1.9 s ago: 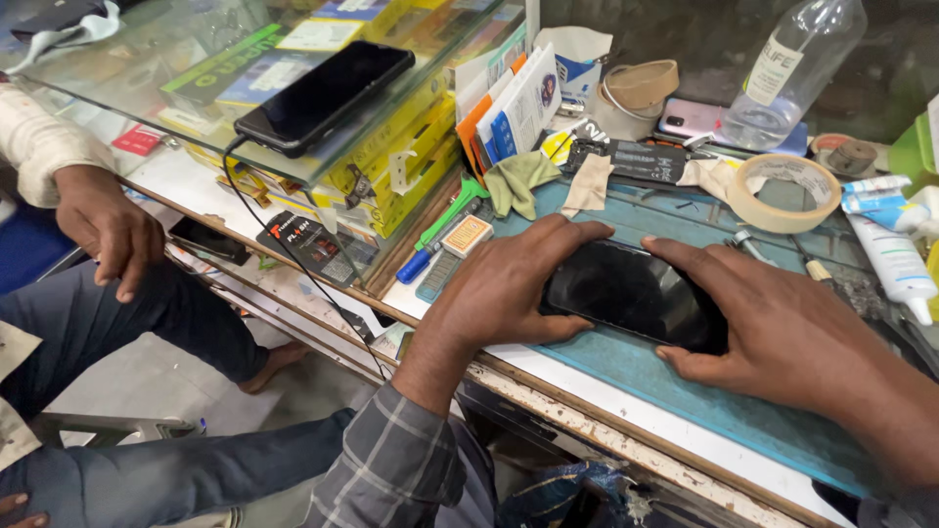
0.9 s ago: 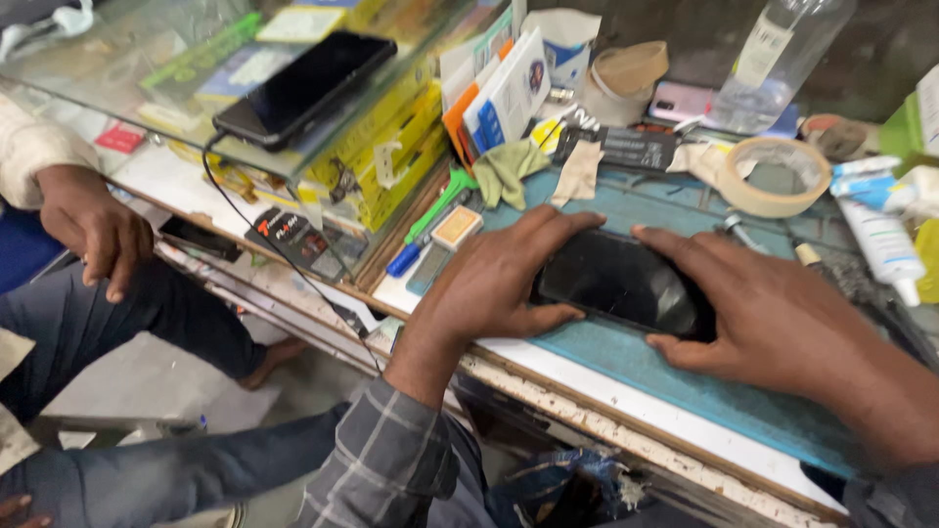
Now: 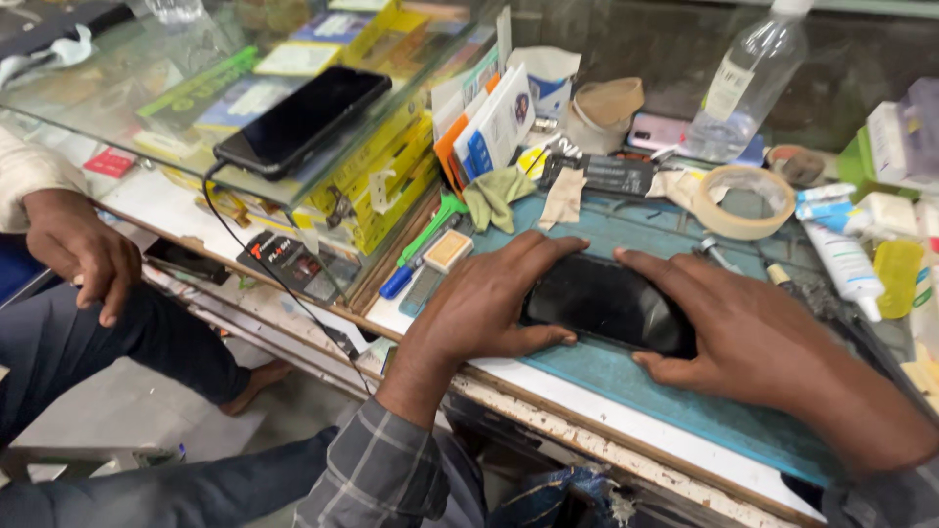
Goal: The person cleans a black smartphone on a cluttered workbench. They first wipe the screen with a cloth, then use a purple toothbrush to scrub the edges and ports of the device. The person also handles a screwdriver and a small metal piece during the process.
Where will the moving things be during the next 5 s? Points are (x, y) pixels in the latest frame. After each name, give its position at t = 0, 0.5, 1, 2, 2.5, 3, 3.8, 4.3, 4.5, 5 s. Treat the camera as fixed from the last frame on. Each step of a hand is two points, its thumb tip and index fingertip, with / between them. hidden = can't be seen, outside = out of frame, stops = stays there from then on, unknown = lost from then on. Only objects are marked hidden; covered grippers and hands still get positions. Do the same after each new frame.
left hand: (565, 345)/(578, 242) (568, 347)/(580, 247) (567, 347)/(581, 241) (561, 349)/(592, 252) (564, 352)/(588, 257) (566, 345)/(573, 252) (565, 351)/(589, 256) (565, 351)/(592, 255) (564, 351)/(583, 253) (567, 350)/(582, 249)

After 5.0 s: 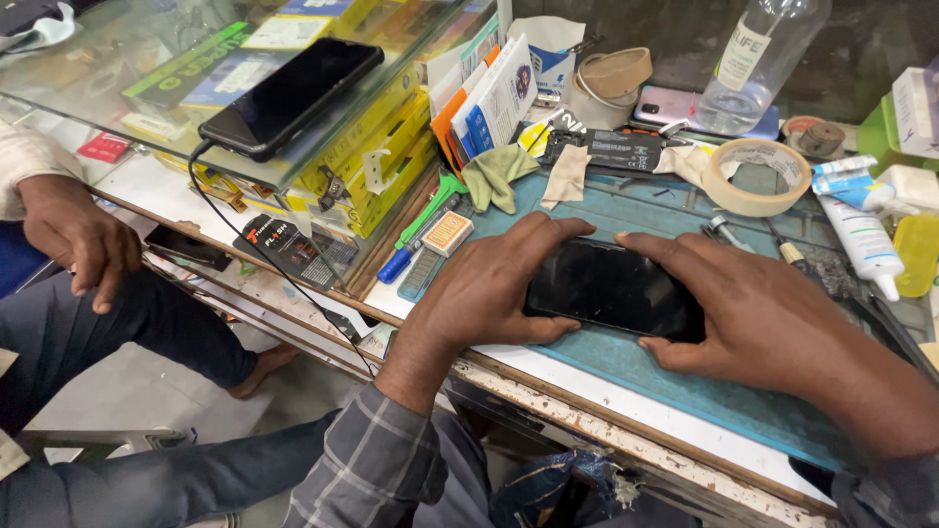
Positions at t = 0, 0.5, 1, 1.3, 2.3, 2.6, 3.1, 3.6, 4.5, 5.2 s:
black Vivo smartphone: (615, 289) (612, 290) (613, 289) (613, 288) (615, 286) (612, 287) (614, 286) (616, 286) (617, 307) (619, 311)
left hand: (570, 331)/(587, 225) (569, 331)/(586, 235) (568, 330)/(588, 224) (567, 330)/(585, 226) (567, 327)/(583, 225) (568, 329)/(582, 231) (568, 329)/(581, 228) (570, 329)/(582, 227) (579, 337)/(576, 229) (526, 236)/(533, 188)
right hand: (643, 349)/(622, 232) (646, 351)/(629, 226) (638, 347)/(619, 230) (644, 349)/(627, 224) (642, 346)/(625, 228) (643, 347)/(621, 223) (645, 348)/(622, 233) (646, 345)/(635, 229) (644, 367)/(627, 273) (633, 315)/(653, 225)

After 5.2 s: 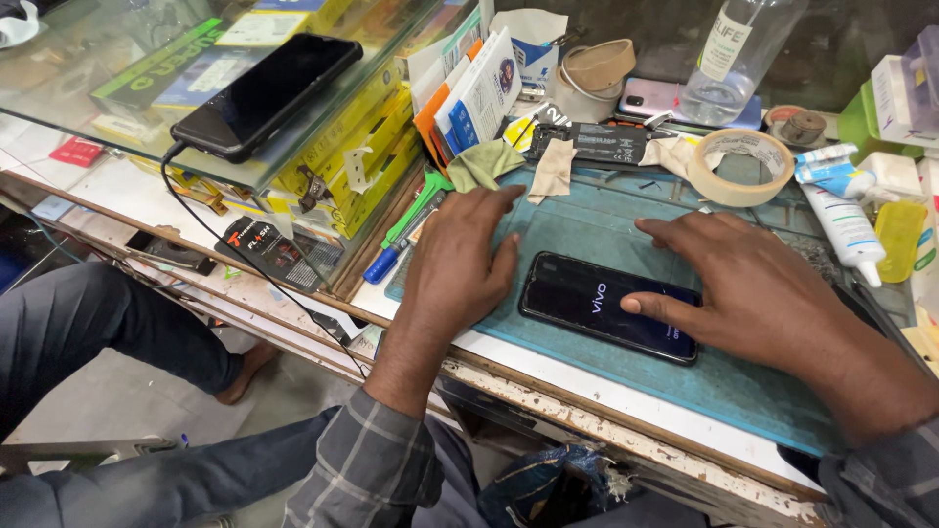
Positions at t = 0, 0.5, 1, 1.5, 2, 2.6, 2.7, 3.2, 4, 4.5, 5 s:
smartphone in a thick black case: (267, 95) (267, 95) (267, 95) (267, 95) (267, 95) (267, 95) (267, 95) (267, 95) (271, 87) (270, 84) (271, 76)
left hand: (514, 235)/(519, 186) (571, 247)/(569, 213) (607, 223)/(607, 213) (601, 204)/(598, 195) (607, 218)/(605, 211) (580, 135)/(566, 142) (587, 143)/(565, 148) (332, 363)/(324, 323) (321, 93)/(234, 65) (304, 106)/(229, 96) (291, 122)/(204, 58)
right hand: (623, 311)/(640, 220) (645, 272)/(641, 187) (683, 261)/(671, 181) (676, 272)/(660, 196) (663, 273)/(651, 196) (660, 274)/(652, 208) (657, 273)/(652, 207) (648, 282)/(643, 213) (643, 284)/(639, 215) (641, 288)/(633, 214) (640, 294)/(628, 224)

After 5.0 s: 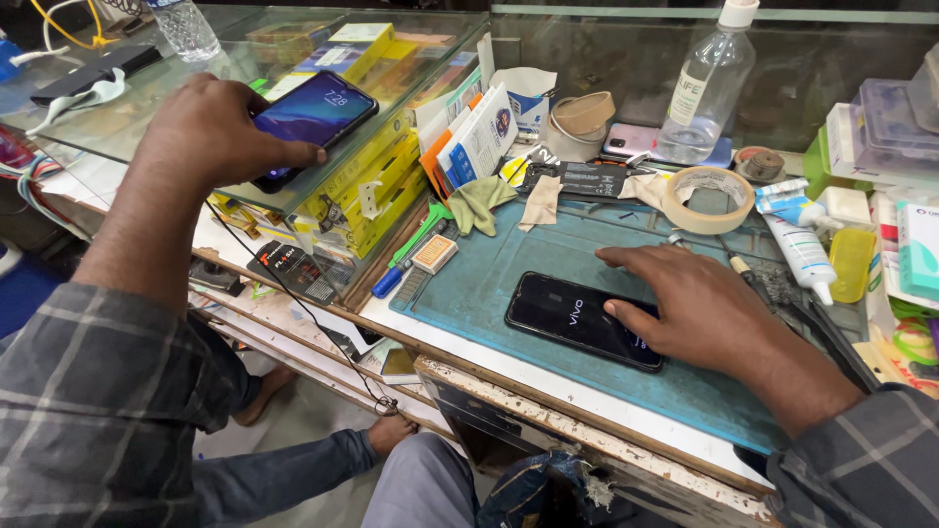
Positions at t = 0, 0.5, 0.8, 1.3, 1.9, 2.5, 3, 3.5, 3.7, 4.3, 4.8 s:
smartphone in a thick black case: (304, 128) (304, 129) (304, 138) (289, 145) stops
left hand: (317, 164)/(251, 114) (318, 161)/(254, 121) (311, 165)/(258, 146) (432, 169)/(420, 103) (563, 210)/(559, 199) (560, 292)/(559, 267) (563, 291)/(549, 281) (573, 277)/(556, 272) (568, 274)/(554, 271) (565, 278)/(550, 272) (558, 253)/(548, 241)
right hand: (612, 312)/(602, 250) (609, 312)/(601, 250) (609, 308)/(602, 250) (588, 332)/(598, 260) (597, 383)/(581, 275) (609, 370)/(591, 276) (604, 367)/(595, 276) (594, 369)/(592, 262) (594, 371)/(600, 266) (744, 230)/(756, 220) (750, 250)/(767, 246)

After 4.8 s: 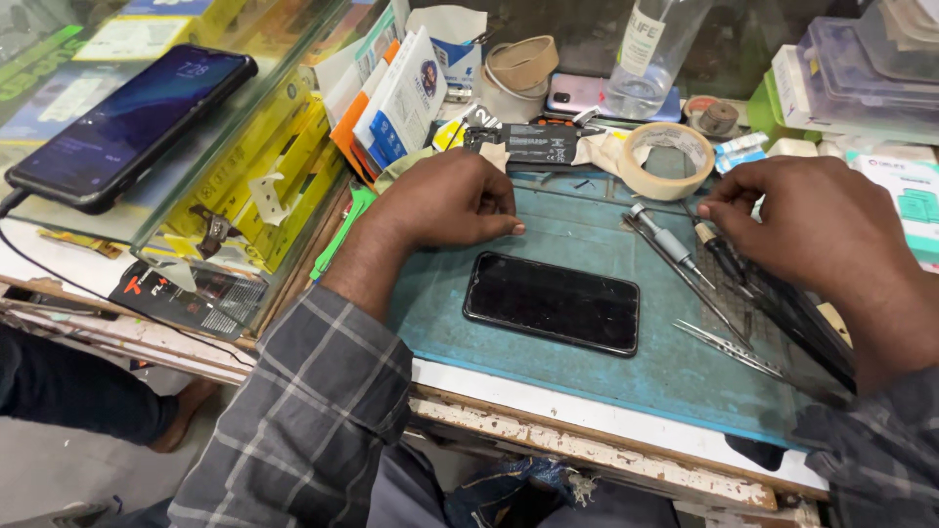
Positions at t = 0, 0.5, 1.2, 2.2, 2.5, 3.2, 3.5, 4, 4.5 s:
cream masking tape roll: (666, 160) (666, 160) (685, 121) (546, 20) (543, 38) (600, 60) (604, 20) (534, 46) (535, 41)
left hand: (510, 234)/(497, 220) (510, 231)/(499, 218) (513, 238)/(504, 222) (527, 52)/(522, 36) (538, 58)/(531, 30) (597, 109)/(573, 77) (604, 70)/(583, 45) (504, 78)/(498, 58) (530, 105)/(518, 33)
right hand: (713, 216)/(727, 208) (717, 201)/(711, 182) (690, 206)/(674, 175) (630, 250)/(617, 199) (633, 250)/(622, 201) (651, 234)/(653, 195) (648, 237)/(647, 198) (643, 244)/(638, 204) (649, 236)/(651, 197)

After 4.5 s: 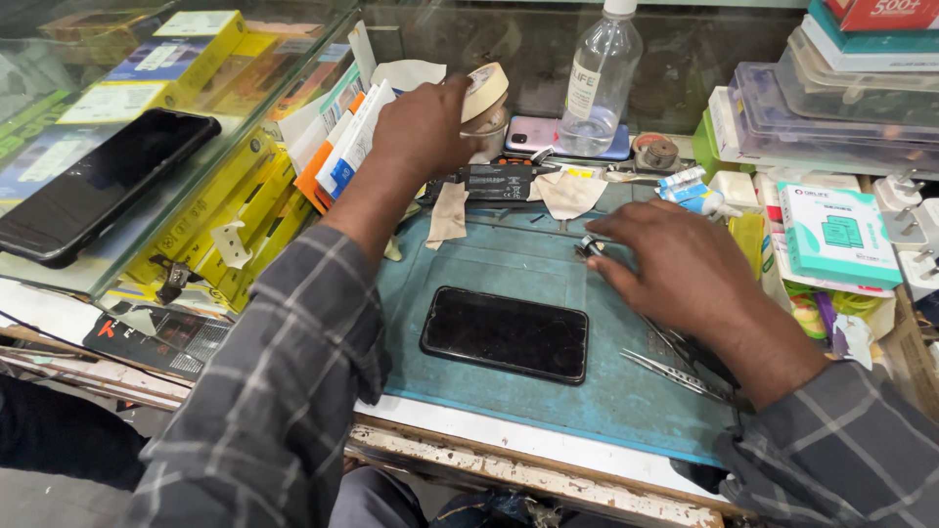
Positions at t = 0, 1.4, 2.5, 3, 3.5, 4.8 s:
grey precision screwdriver: (597, 254) (603, 287) (621, 296) (621, 296) (614, 289) (582, 246)
left hand: (483, 149)/(468, 86) (486, 241)/(493, 215) (493, 247)/(495, 226) (489, 251)/(480, 237) (479, 238)/(478, 229) (517, 265)/(501, 238)
right hand: (595, 265)/(595, 229) (599, 302)/(630, 295) (621, 249)/(601, 227) (623, 254)/(605, 230) (591, 290)/(589, 252) (580, 278)/(570, 190)

